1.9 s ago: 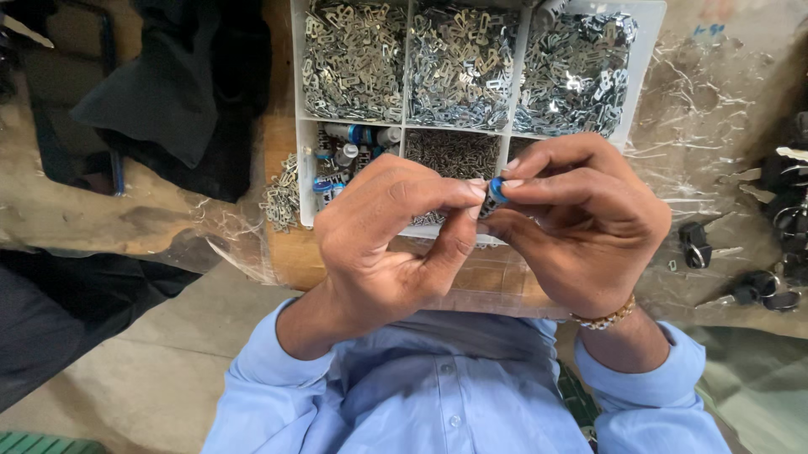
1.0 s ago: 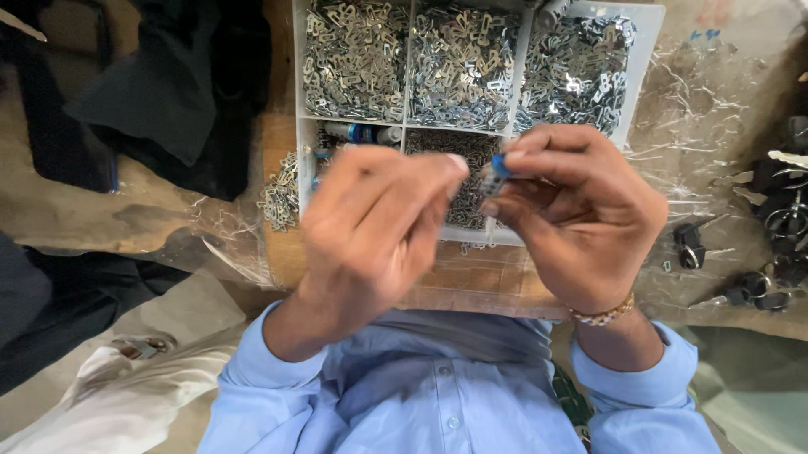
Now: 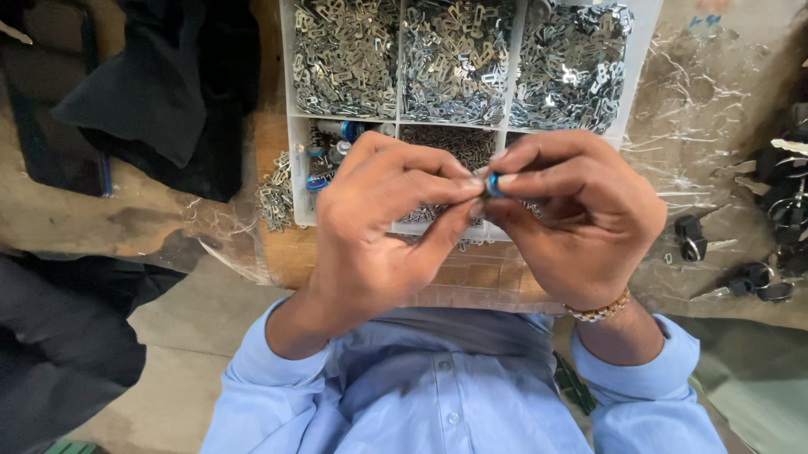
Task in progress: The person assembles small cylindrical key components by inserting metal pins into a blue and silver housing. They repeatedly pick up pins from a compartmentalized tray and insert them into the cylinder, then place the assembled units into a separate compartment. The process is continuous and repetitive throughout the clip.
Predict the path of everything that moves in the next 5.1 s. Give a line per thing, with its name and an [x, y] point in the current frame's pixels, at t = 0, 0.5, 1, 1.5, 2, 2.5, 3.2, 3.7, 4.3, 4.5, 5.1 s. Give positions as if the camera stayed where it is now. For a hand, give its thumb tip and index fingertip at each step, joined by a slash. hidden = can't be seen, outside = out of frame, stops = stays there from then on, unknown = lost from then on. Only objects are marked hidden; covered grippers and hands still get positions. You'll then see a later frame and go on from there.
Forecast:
blue-capped silver lock cylinder: [491, 187] [498, 165] [497, 170] [497, 173] [478, 190] [502, 168] [461, 241] [553, 182] [599, 360] [575, 330] [640, 288]
black-headed keys on a ring: [691, 237] [691, 237] [691, 237] [691, 237] [691, 237] [691, 237] [691, 237] [691, 237] [584, 293] [534, 319] [594, 295]
left hand: [473, 200]/[469, 181] [469, 184]/[461, 169] [463, 159]/[453, 151] [467, 195]/[463, 176] [472, 196]/[456, 182] [472, 195]/[467, 175] [442, 260]/[429, 233] [431, 187]/[432, 189] [735, 262]/[737, 250] [481, 368]/[497, 357] [552, 304]/[575, 289]
right hand: [482, 195]/[511, 182] [491, 183]/[521, 147] [492, 197]/[518, 162] [492, 193]/[519, 162] [482, 207]/[496, 188] [498, 187]/[528, 157] [467, 241]/[480, 234] [547, 229]/[587, 151] [578, 378]/[615, 359] [563, 347]/[599, 324] [616, 301]/[661, 283]

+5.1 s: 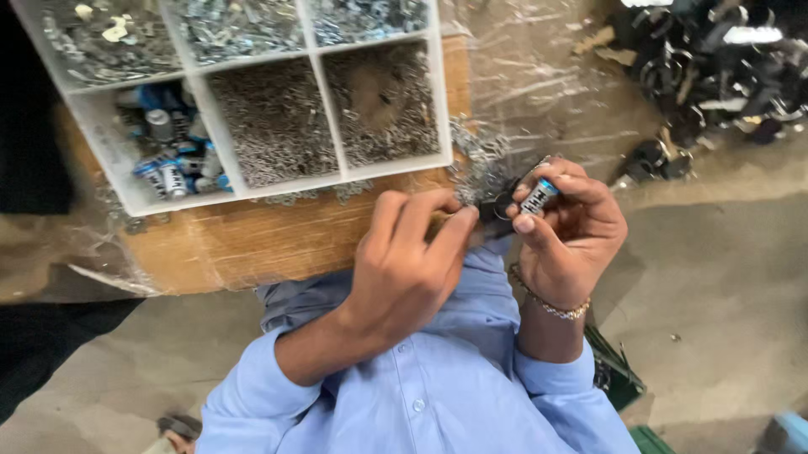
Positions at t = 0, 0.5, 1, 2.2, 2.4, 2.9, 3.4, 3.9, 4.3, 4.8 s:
blue-capped silver lock cylinder: [539, 198] [473, 267] [353, 318] [390, 282] [368, 317] [402, 293] [406, 278] [399, 283] [471, 289] [478, 297]
black-headed keys on a ring: [492, 217] [500, 200] stops
left hand: [453, 238]/[464, 215] [281, 274]/[273, 260] [221, 258]/[171, 219] [346, 293]/[344, 280] [348, 330]/[330, 313] [347, 275]/[343, 258] [325, 254]/[324, 249] [368, 308]/[389, 292] [446, 224]/[446, 169] [428, 257]/[417, 206]
right hand: [519, 218]/[558, 188] [462, 293]/[488, 255] [354, 335]/[352, 303] [389, 303]/[389, 264] [374, 332]/[365, 302] [400, 312]/[402, 274] [402, 297]/[408, 260] [396, 313]/[397, 279] [462, 312]/[478, 276] [467, 316]/[481, 280]

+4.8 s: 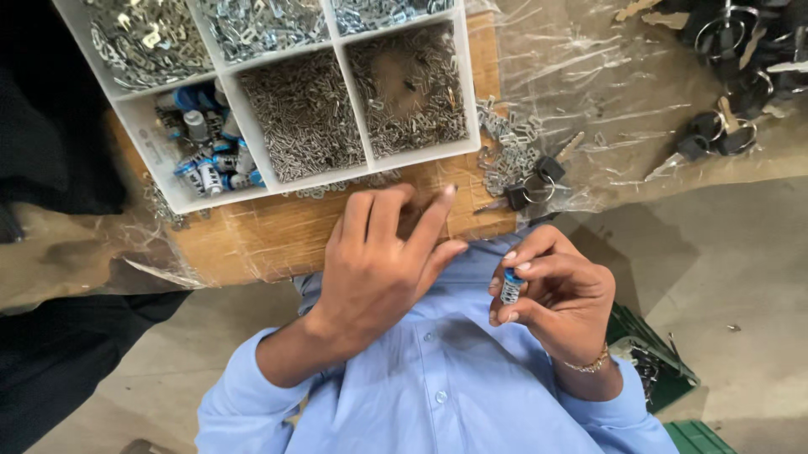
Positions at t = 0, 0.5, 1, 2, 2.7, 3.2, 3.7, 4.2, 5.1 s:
blue-capped silver lock cylinder: [511, 286] [469, 276] [424, 275] [440, 270] [495, 272] [509, 280] [478, 275] [455, 279] [519, 279]
left hand: [459, 246]/[447, 194] [384, 274]/[396, 246] [390, 306]/[393, 292] [346, 256]/[333, 255] [461, 259]/[465, 239] [461, 241]/[455, 182] [404, 271]/[395, 263] [430, 306]/[429, 292] [434, 238]/[436, 206]
right hand: [500, 306]/[515, 269] [462, 297]/[472, 261] [424, 297]/[422, 264] [439, 288]/[446, 251] [485, 296]/[493, 261] [505, 300]/[516, 265] [472, 294]/[482, 259] [455, 294]/[459, 258] [514, 299]/[523, 259]

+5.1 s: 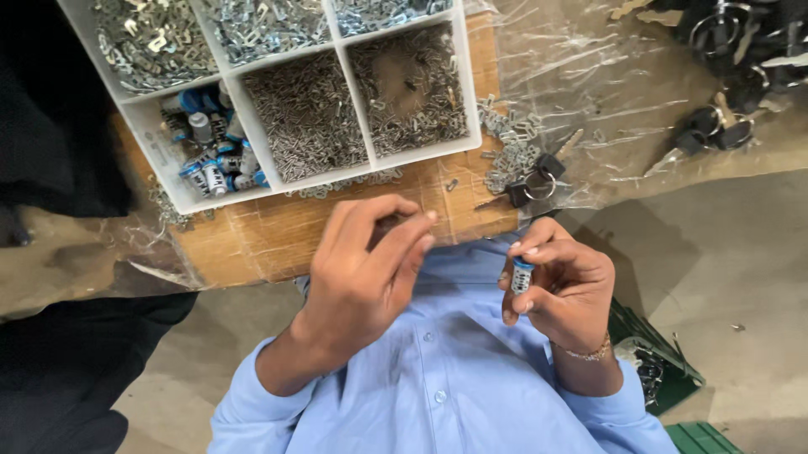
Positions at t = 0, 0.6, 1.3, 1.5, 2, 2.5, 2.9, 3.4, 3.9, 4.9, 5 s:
blue-capped silver lock cylinder: [521, 276] [449, 275] [601, 238] [579, 236] [316, 300] [235, 260] [243, 257] [245, 255] [245, 257] [262, 267] [275, 266]
black-headed keys on a ring: [534, 182] [534, 182] [545, 176] [529, 201] [303, 318] [224, 307] [256, 286] [269, 310] [247, 308] [193, 337] [182, 348]
left hand: [437, 235]/[438, 203] [426, 299]/[427, 287] [495, 220]/[518, 184] [492, 232]/[490, 221] [339, 321]/[318, 304] [233, 298]/[216, 282] [261, 270]/[242, 269] [264, 274]/[253, 272] [261, 273]/[251, 271] [218, 318]/[222, 303] [183, 343]/[195, 320]
right hand: [517, 296]/[525, 256] [458, 290]/[461, 256] [607, 252]/[605, 226] [598, 247]/[601, 218] [346, 291]/[347, 273] [272, 262]/[240, 249] [287, 263]/[255, 247] [286, 258]/[251, 245] [290, 260]/[254, 247] [287, 264]/[256, 249] [285, 263]/[269, 248]

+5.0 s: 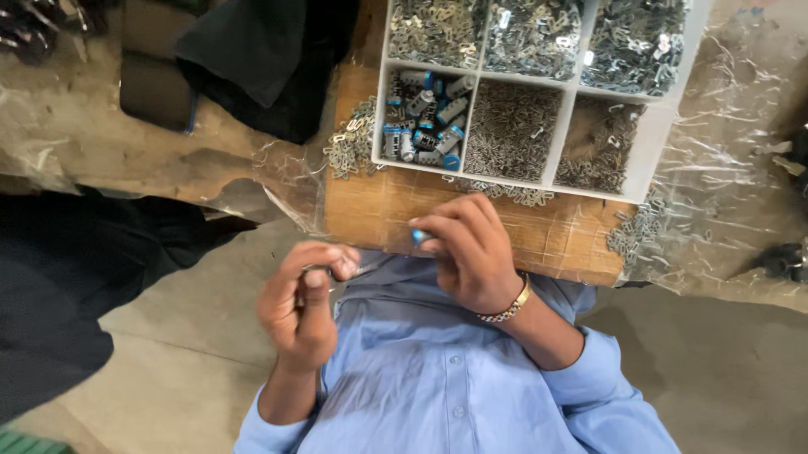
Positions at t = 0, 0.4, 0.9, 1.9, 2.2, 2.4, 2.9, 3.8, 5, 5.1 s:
blue-capped silver lock cylinder: [418, 236] [428, 231] [432, 238] outside outside outside hidden hidden hidden hidden
black-headed keys on a ring: [328, 272] [392, 244] [397, 247] outside hidden hidden hidden hidden hidden hidden
blue-capped silver lock cylinder: hidden hidden hidden hidden [522, 147] [586, 110] [568, 122] [561, 129] [554, 124] [563, 113]
left hand: [325, 269]/[338, 254] [415, 235]/[411, 231] [409, 241]/[404, 237] [437, 106]/[429, 69] [476, 155]/[489, 147] [498, 156]/[527, 127] [531, 133]/[530, 113] [547, 126]/[558, 101] [541, 125]/[552, 103] [532, 121]/[543, 91]
right hand: [419, 238]/[417, 219] [426, 237]/[439, 216] [431, 246]/[441, 225] [598, 195]/[621, 167] [554, 138]/[538, 114] [610, 98]/[589, 86] [578, 126]/[579, 104] [556, 144]/[583, 110] [553, 139]/[568, 109] [562, 136]/[582, 102]

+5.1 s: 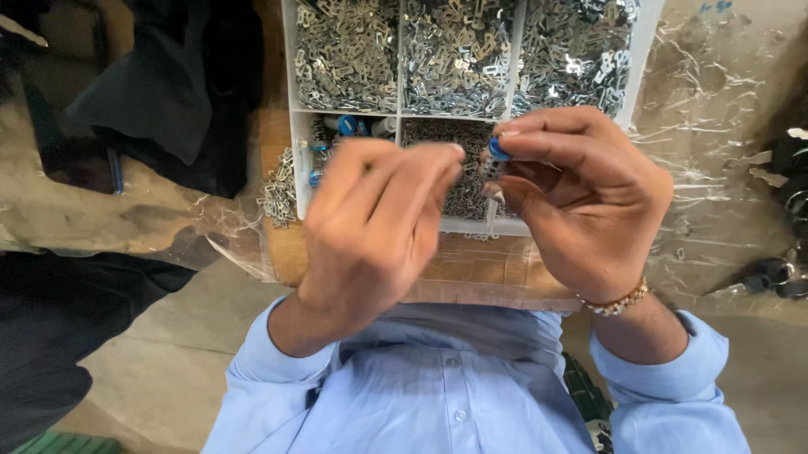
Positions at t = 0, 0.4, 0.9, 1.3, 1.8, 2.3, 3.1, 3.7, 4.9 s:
blue-capped silver lock cylinder: [495, 155] [497, 157] [499, 172] [498, 169] [503, 153] [505, 153] [500, 162] [502, 165] [505, 158]
left hand: [455, 174]/[455, 150] [462, 170]/[457, 160] [479, 180]/[466, 172] [481, 175]/[475, 175] [468, 179]/[465, 163] [463, 170]/[456, 158] [465, 182]/[461, 156] [474, 175]/[472, 159] [474, 177]/[473, 162]
right hand: [498, 178]/[512, 145] [498, 185]/[518, 148] [485, 184]/[516, 169] [489, 179]/[514, 158] [500, 176]/[524, 134] [497, 176]/[528, 135] [495, 180]/[518, 147] [496, 182]/[522, 148] [497, 179]/[526, 145]

